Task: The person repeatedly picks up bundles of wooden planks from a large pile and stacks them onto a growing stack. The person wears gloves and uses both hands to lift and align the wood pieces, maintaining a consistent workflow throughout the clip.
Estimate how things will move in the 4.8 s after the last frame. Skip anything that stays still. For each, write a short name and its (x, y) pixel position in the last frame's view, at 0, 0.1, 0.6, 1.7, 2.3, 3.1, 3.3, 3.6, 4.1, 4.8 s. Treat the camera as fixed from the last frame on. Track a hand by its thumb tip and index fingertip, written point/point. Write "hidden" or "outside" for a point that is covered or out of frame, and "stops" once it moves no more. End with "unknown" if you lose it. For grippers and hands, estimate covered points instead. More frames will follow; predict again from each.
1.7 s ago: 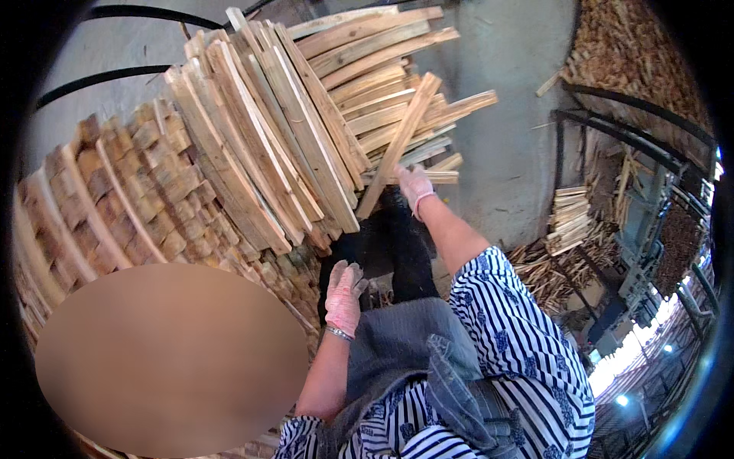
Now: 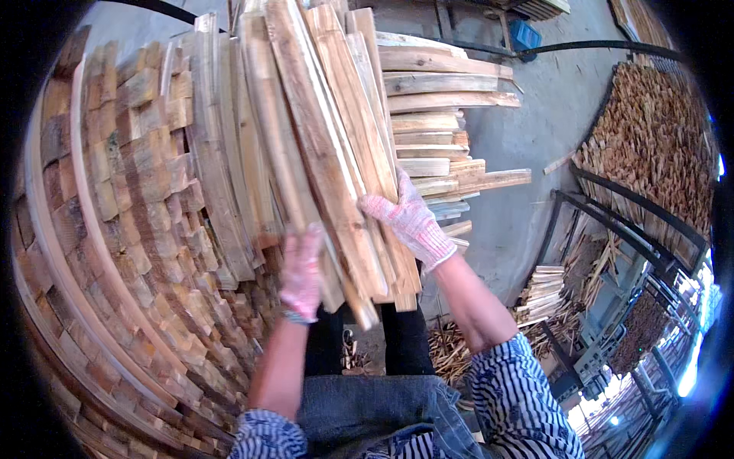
bundle of wooden planks: (338, 161) (345, 170) (370, 242) (442, 451) hidden hidden hidden hidden hidden hidden
left hand: (313, 237)/(308, 216) (281, 232)/(311, 225) (288, 300)/(317, 293) (393, 327)/(406, 311) unknown
right hand: (363, 197)/(391, 170) (353, 214)/(397, 170) (404, 300)/(397, 248) (420, 330)/(408, 305) unknown

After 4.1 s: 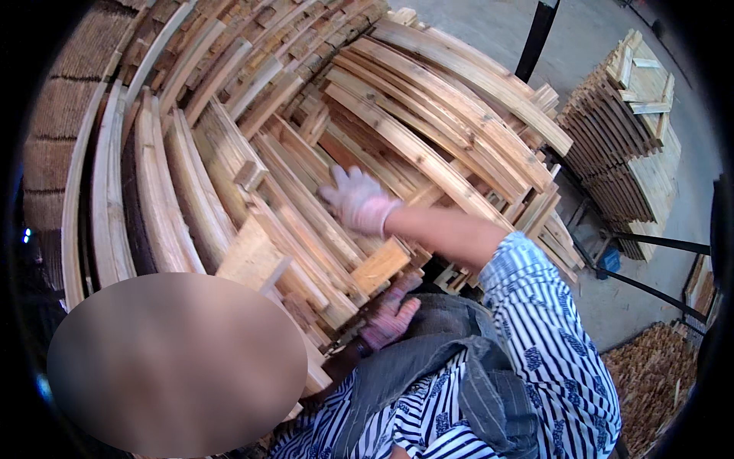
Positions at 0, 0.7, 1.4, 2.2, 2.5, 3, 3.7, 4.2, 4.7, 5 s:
bundle of wooden planks: (436, 126) (429, 108) (434, 148) (389, 158) (389, 150) (385, 153) (390, 147) (387, 147) (374, 163) (384, 162)
left hand: (414, 301)/(414, 278) (419, 303)/(421, 277) (416, 304)/(418, 276) (422, 304)/(422, 277) (418, 304)/(421, 277) (423, 302)/(424, 275) (430, 303)/(428, 275) (432, 303)/(429, 272) (424, 299)/(424, 270) (418, 305)/(422, 289)
right hand: (337, 202)/(333, 187) (386, 148)/(364, 129) (389, 137)/(381, 96) (354, 174)/(361, 137) (380, 150)/(366, 109) (427, 80)/(433, 49) (394, 126)/(410, 125) (441, 109)/(443, 70) (389, 119)/(397, 96) (499, 195)/(521, 177)

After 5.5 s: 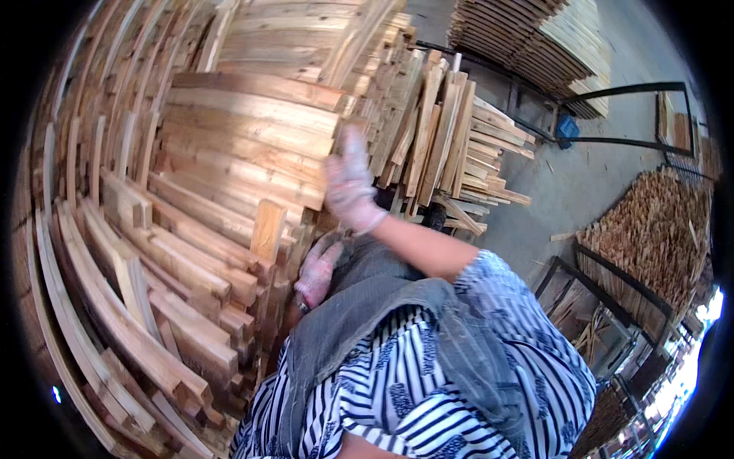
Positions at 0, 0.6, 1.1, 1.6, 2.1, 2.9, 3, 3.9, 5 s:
bundle of wooden planks: (436, 132) (436, 132) (436, 132) (439, 132) (442, 127) (444, 138) (446, 140) (467, 185) (464, 133)
left hand: (339, 249)/(341, 236) (375, 235)/(366, 220) (412, 175)/(389, 174) (423, 179)/(399, 174) (427, 182)/(405, 164) (450, 168)/(424, 152) (443, 169)/(419, 154) (463, 230)/(438, 208) (486, 179)/(433, 145)
right hand: (325, 163)/(349, 129) (425, 215)/(428, 215) (467, 153)/(474, 157) (447, 143)/(461, 153) (436, 155)/(460, 154) (443, 156)/(455, 159) (446, 159)/(456, 162) (470, 208)/(473, 201) (485, 162)/(493, 121)

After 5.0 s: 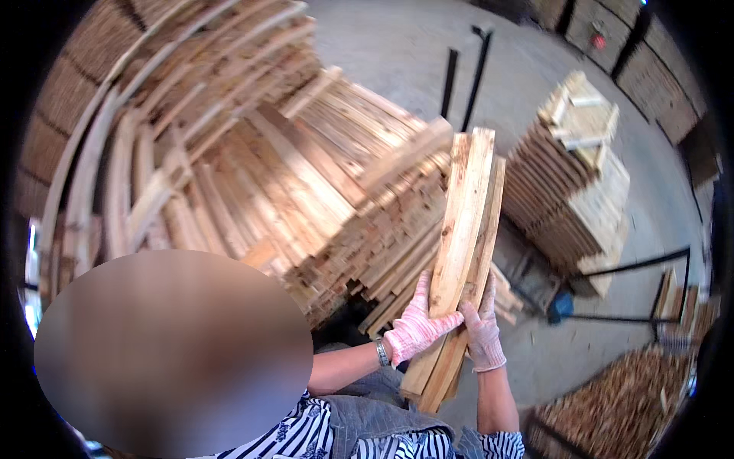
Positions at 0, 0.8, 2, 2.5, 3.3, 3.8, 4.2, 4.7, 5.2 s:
bundle of wooden planks: (456, 270) (321, 156) (318, 161) (351, 132) (348, 142) (342, 138) stops
left hand: (459, 316)/(426, 271) (324, 210)/(302, 219) (350, 208)/(321, 201) (364, 248)/(334, 207) (368, 259)/(342, 213) (358, 253)/(332, 209) (336, 239)/(316, 202) (375, 325)/(382, 311) (379, 305)/(362, 304)
right hand: (464, 301)/(487, 270) (339, 137)/(348, 109) (297, 182)/(323, 141) (352, 112)/(360, 86) (345, 118)/(358, 115) (461, 168)/(457, 161) (397, 168)/(433, 160) (391, 296)/(401, 295) (451, 305)/(455, 310)

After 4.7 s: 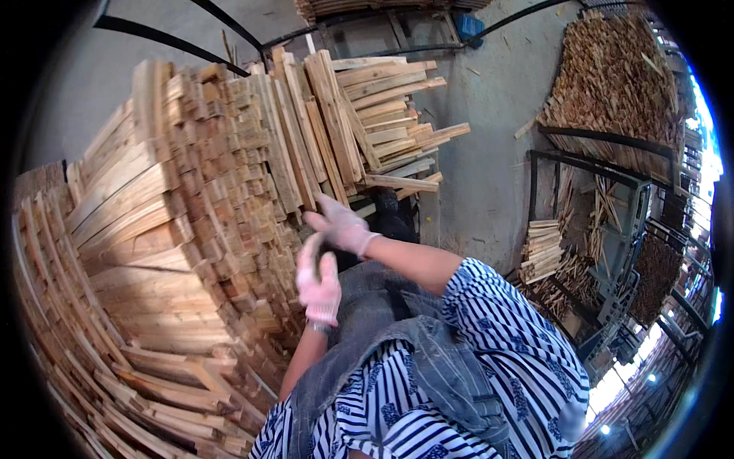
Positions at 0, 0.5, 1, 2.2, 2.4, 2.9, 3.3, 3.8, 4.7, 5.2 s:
bundle of wooden planks: (335, 120) (335, 120) (337, 135) (359, 138) (384, 172) (376, 193) (389, 203) (273, 122) (120, 223) (124, 169)
left hand: (327, 256)/(317, 237) (326, 202)/(318, 214) (344, 189)/(331, 198) (369, 175)/(373, 175) (401, 199)/(405, 202) (369, 179)/(381, 182) (390, 194)/(389, 194) (368, 182)/(253, 173) (187, 263)/(195, 278) (189, 257)/(195, 282)
right hand: (309, 216)/(319, 196) (372, 135)/(382, 132) (341, 137)/(363, 124) (374, 157)/(378, 151) (397, 178)/(395, 182) (377, 174)/(377, 193) (398, 190)/(391, 201) (386, 167)/(327, 124) (121, 224)/(107, 182) (93, 171)/(89, 140)

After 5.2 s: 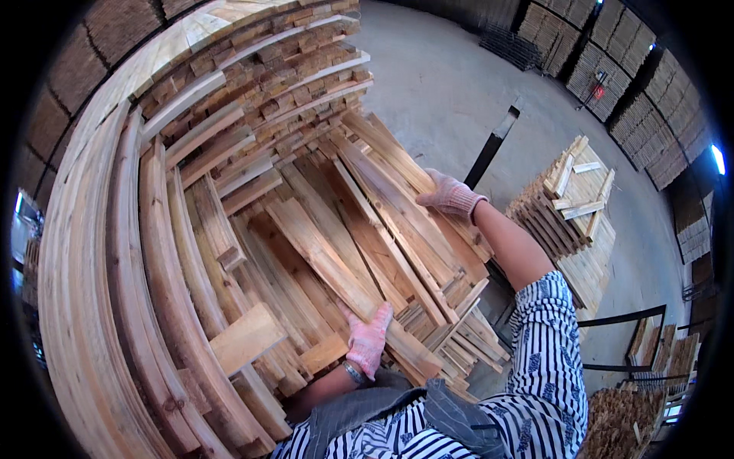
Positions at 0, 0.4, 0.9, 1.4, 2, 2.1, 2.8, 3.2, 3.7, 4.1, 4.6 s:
single pale wooden plank: (350, 287) (348, 286) (351, 285) (350, 285) (351, 283) (353, 285) (439, 239) (431, 176) (426, 173) (451, 190) (451, 190)
single narrow wooden plank: hidden hidden hidden hidden hidden hidden (363, 302) (361, 289) (359, 292) (409, 297) (435, 291)
left hand: (388, 307)/(339, 302) (383, 311)/(333, 302) (383, 312)/(332, 305) (376, 314)/(335, 304) (383, 317)/(335, 305) (382, 317)/(342, 304) (375, 306)/(340, 294) (377, 309)/(340, 294) (374, 311)/(339, 293) (417, 331)/(388, 297) (350, 404)/(355, 386)
right hand: (416, 197)/(423, 174) (402, 190)/(412, 179) (403, 190)/(410, 176) (378, 265)/(392, 229) (411, 181)/(420, 179) (411, 179)/(423, 172) (411, 245)/(411, 199) (411, 167)/(414, 157) (400, 168)/(411, 150) (383, 288)/(414, 259) (459, 269)/(460, 272)

